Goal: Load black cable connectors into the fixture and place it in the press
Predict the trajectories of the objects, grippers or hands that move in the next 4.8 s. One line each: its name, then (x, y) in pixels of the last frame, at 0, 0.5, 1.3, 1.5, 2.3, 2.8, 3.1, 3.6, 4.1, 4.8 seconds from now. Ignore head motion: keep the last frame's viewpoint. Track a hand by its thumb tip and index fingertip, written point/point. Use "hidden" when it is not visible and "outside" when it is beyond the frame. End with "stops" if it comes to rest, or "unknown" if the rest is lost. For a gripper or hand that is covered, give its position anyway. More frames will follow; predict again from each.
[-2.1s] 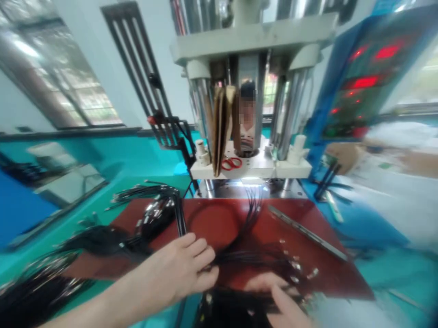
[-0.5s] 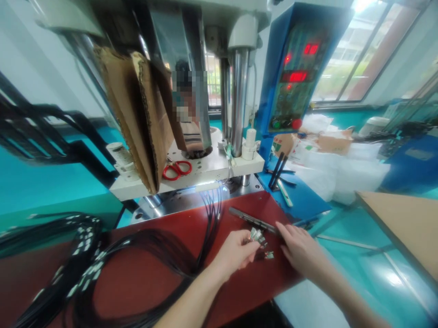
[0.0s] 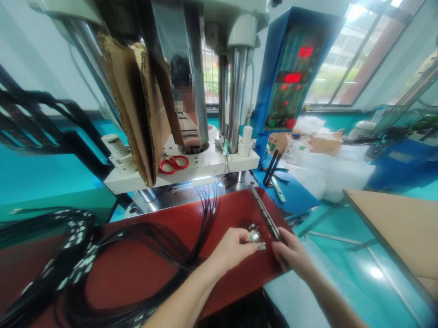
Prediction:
metal fixture bar: (268, 220) (259, 219) (259, 222) (257, 222) (256, 222) (254, 222) (254, 221) (257, 222) (256, 222) (254, 220)
black cable bundle with metal connectors: (186, 272) (187, 271) (183, 270) (185, 268) (186, 267) (182, 265) (182, 264) (184, 260) (191, 261) (190, 259)
left hand: (257, 244)/(252, 250) (256, 248)/(261, 258) (253, 232)/(252, 240) (255, 241)/(252, 245) (251, 230)/(246, 233) (255, 237)/(249, 239) (257, 237)/(253, 236) (252, 225)/(247, 231) (250, 225)/(245, 236) (244, 216)/(242, 215)
right hand: (272, 240)/(273, 241) (264, 229)/(262, 243) (265, 230)/(259, 221) (263, 231)/(256, 220) (262, 231)/(256, 221) (262, 234)/(255, 222) (260, 233)/(253, 221) (263, 231)/(257, 220) (262, 232)/(256, 222) (261, 233)/(254, 222)

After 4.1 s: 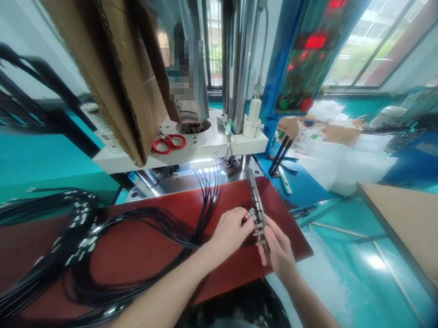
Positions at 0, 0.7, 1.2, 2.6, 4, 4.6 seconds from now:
metal fixture bar: (258, 215) (256, 214) (257, 215) (252, 218) stops
black cable bundle with metal connectors: (188, 250) (186, 248) (184, 245) (219, 244) (214, 248) (214, 245)
left hand: (252, 217)/(246, 228) (246, 208)/(244, 206) (251, 207)/(246, 215) (242, 203)/(233, 207) (231, 193)/(228, 198) (235, 199)/(231, 210)

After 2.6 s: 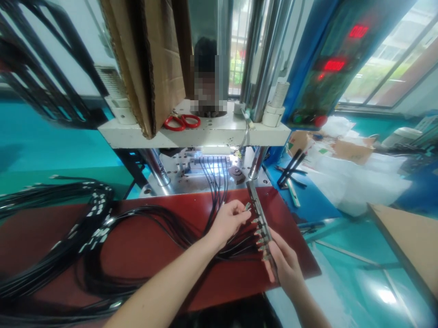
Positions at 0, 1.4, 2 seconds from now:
left hand: (252, 211)/(243, 215) (243, 201)/(239, 205) (246, 207)/(240, 217)

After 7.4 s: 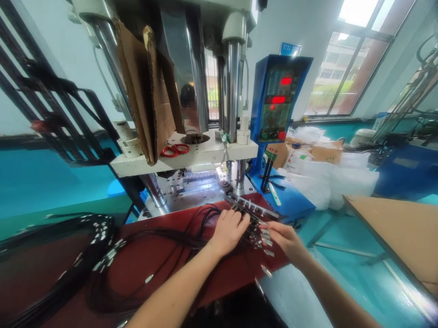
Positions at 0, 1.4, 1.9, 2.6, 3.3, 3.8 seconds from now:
black cable bundle with molded plugs: (222, 228) (221, 230) (220, 232) (223, 236) (105, 239) (93, 268)
thin plastic molding runner: hidden hidden hidden (266, 235) (202, 184) (205, 182)
left hand: (243, 222)/(247, 215) (244, 220)/(248, 215) (243, 226)/(248, 219) (245, 234)/(253, 225) (119, 217)/(124, 218) (105, 251)/(109, 245)
right hand: (265, 228)/(259, 230) (270, 269)/(274, 262) (277, 257)/(279, 261) (272, 235)/(267, 238) (222, 182)/(221, 189) (226, 199)/(226, 186)

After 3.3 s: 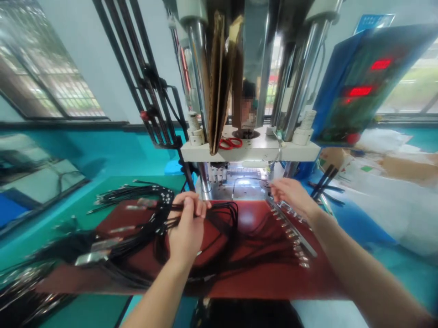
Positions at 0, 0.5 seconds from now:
black cable bundle with molded plugs: (185, 214) (175, 234)
left hand: (194, 198)/(197, 200) (182, 224)/(185, 219)
right hand: (274, 184)/(272, 190) (271, 202)/(271, 187)

